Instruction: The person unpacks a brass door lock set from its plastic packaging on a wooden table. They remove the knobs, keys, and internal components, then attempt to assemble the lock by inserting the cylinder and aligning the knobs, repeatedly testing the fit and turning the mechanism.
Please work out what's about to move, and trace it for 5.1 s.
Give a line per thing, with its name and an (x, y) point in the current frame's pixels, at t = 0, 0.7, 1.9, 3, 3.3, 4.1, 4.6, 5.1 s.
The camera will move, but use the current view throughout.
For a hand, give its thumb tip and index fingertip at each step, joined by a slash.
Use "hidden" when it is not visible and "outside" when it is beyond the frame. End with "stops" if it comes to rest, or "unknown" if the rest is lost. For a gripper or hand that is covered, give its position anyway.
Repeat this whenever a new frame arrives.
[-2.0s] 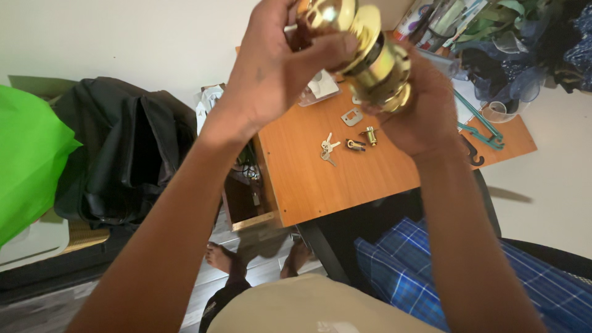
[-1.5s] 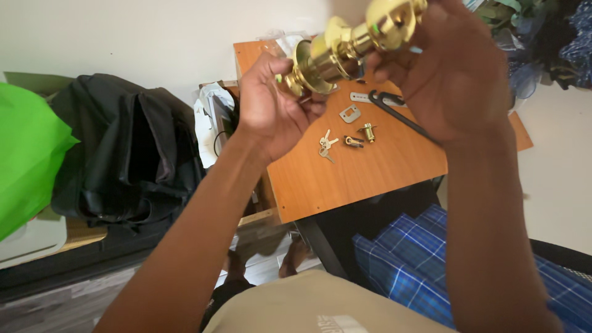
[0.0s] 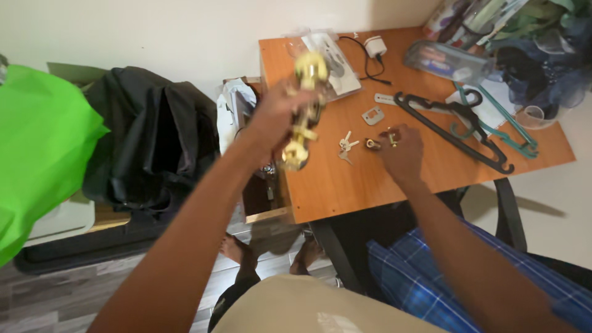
brass door knob assembly: (306, 109) (336, 108) stops
bunch of silver keys: (346, 146) (346, 146) (346, 146) (346, 146) (346, 146) (346, 146) (345, 134) (387, 99)
black holder with screws: (373, 144) (390, 123) (390, 139) (374, 114) (365, 75) (348, 72) (358, 78) (373, 61)
silver strike plate: (373, 116) (373, 116) (373, 116) (373, 116) (373, 116) (378, 106) (388, 104) (388, 104)
left hand: (317, 93)/(312, 98) (372, 115)/(373, 100) (373, 139)/(367, 133) (367, 123)/(363, 121) (351, 74)/(351, 74) (343, 73)/(342, 70) (347, 74)/(344, 76) (356, 55)/(357, 59)
right hand: (376, 138)/(382, 135) (392, 121)/(382, 115) (385, 128)/(380, 133) (373, 106)/(369, 119) (388, 93)/(384, 101) (370, 98)/(384, 87) (334, 150)/(348, 149) (397, 91)/(400, 95)

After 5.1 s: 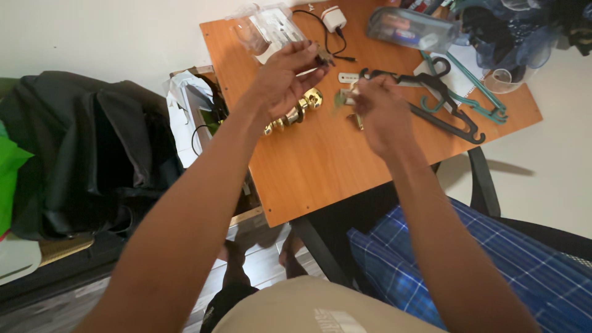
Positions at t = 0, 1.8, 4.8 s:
bunch of silver keys: (347, 96) hidden (410, 47)
left hand: (311, 45)/(313, 48) outside/(348, 0) unknown
right hand: (360, 82)/(363, 85) outside/(362, 9) outside

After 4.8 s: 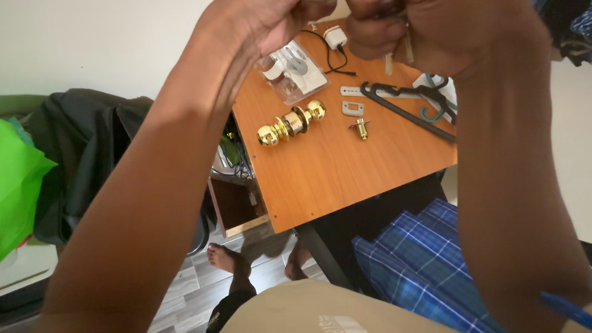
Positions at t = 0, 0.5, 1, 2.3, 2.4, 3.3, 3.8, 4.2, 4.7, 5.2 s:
bunch of silver keys: (398, 51) (398, 49) hidden hidden hidden (343, 72) (355, 88) (354, 117) (344, 132) (358, 134)
black holder with screws: hidden hidden (301, 48) (312, 22) (316, 23) (310, 6) (338, 3) (327, 46) (330, 89) (340, 106)
right hand: outside/(399, 6) outside/(401, 1) outside/(389, 1) outside/(345, 8) outside/(366, 2) outside/(340, 16) (321, 17)/(329, 39) (330, 57)/(329, 71) (342, 77)/(336, 89) (345, 105)/(343, 107)

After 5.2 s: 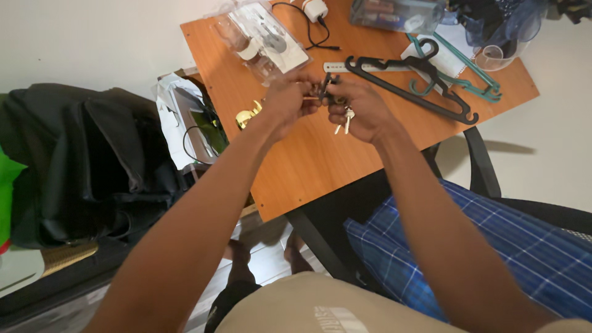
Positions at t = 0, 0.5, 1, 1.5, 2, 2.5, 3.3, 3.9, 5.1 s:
bunch of silver keys: (346, 118) (343, 121) (333, 112) (331, 107) (336, 105) (341, 103) stops
black holder with screws: (325, 88) (321, 95) (316, 114) (314, 116) (306, 113) (306, 114) (308, 116) (310, 117) (315, 110)
left hand: (310, 83)/(315, 80) (310, 93)/(314, 94) (312, 118)/(314, 113) (306, 124)/(304, 112) (296, 121)/(298, 117) (300, 123)/(305, 108) (301, 122)/(305, 118) (305, 121)/(308, 115) (284, 117)/(282, 93)
right hand: (330, 86)/(328, 89) (331, 100)/(332, 97) (334, 114)/(336, 97) (319, 132)/(323, 126) (315, 115)/(321, 111) (311, 129)/(315, 121) (310, 126)/(312, 120) (319, 120)/(318, 117) (330, 116)/(326, 111)

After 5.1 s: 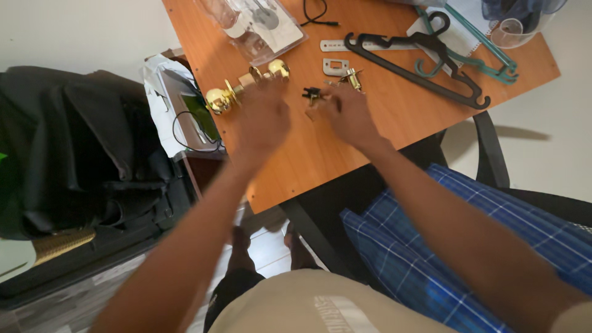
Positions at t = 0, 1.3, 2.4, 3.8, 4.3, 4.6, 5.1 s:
brass door knob assembly: (247, 85) (278, 63) (281, 70) (285, 54) (277, 81) (275, 92) (287, 83)
thin metal pin tool: hidden hidden (302, 46) (302, 55) (294, 62) (296, 71) (303, 56)
left hand: (280, 102)/(278, 76) (301, 48)/(284, 39) (304, 70)/(286, 52) (304, 72)/(275, 30) (288, 67)/(283, 54) (284, 71)/(284, 67) (284, 53)/(297, 64)
right hand: (329, 102)/(325, 95) (356, 2)/(354, 10) (305, 44)/(306, 48) (321, 42)/(319, 43) (310, 60)/(305, 61) (310, 68)/(305, 70) (305, 46)/(306, 57)

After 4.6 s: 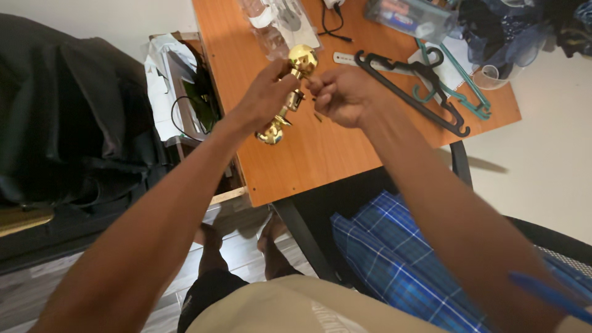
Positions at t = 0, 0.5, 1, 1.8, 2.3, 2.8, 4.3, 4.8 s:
brass door knob assembly: (289, 95) (303, 88) (305, 94) (304, 72) (329, 49) (335, 47) (300, 146) (302, 141)
thin metal pin tool: (308, 79) (322, 65) hidden hidden hidden hidden (323, 121) (328, 115)
left hand: (299, 77)/(298, 73) (303, 60)/(313, 72) (310, 61)/(321, 77) (295, 39)/(316, 53) (305, 1)/(344, 29) outside/(352, 27) (305, 101)/(315, 121) (300, 100)/(318, 119)
right hand: (322, 78)/(317, 79) (325, 56)/(324, 67) (323, 46)/(320, 67) (343, 52)/(344, 58) (375, 9)/(373, 33) (386, 15)/(376, 25) (323, 126)/(320, 126) (326, 121)/(321, 118)

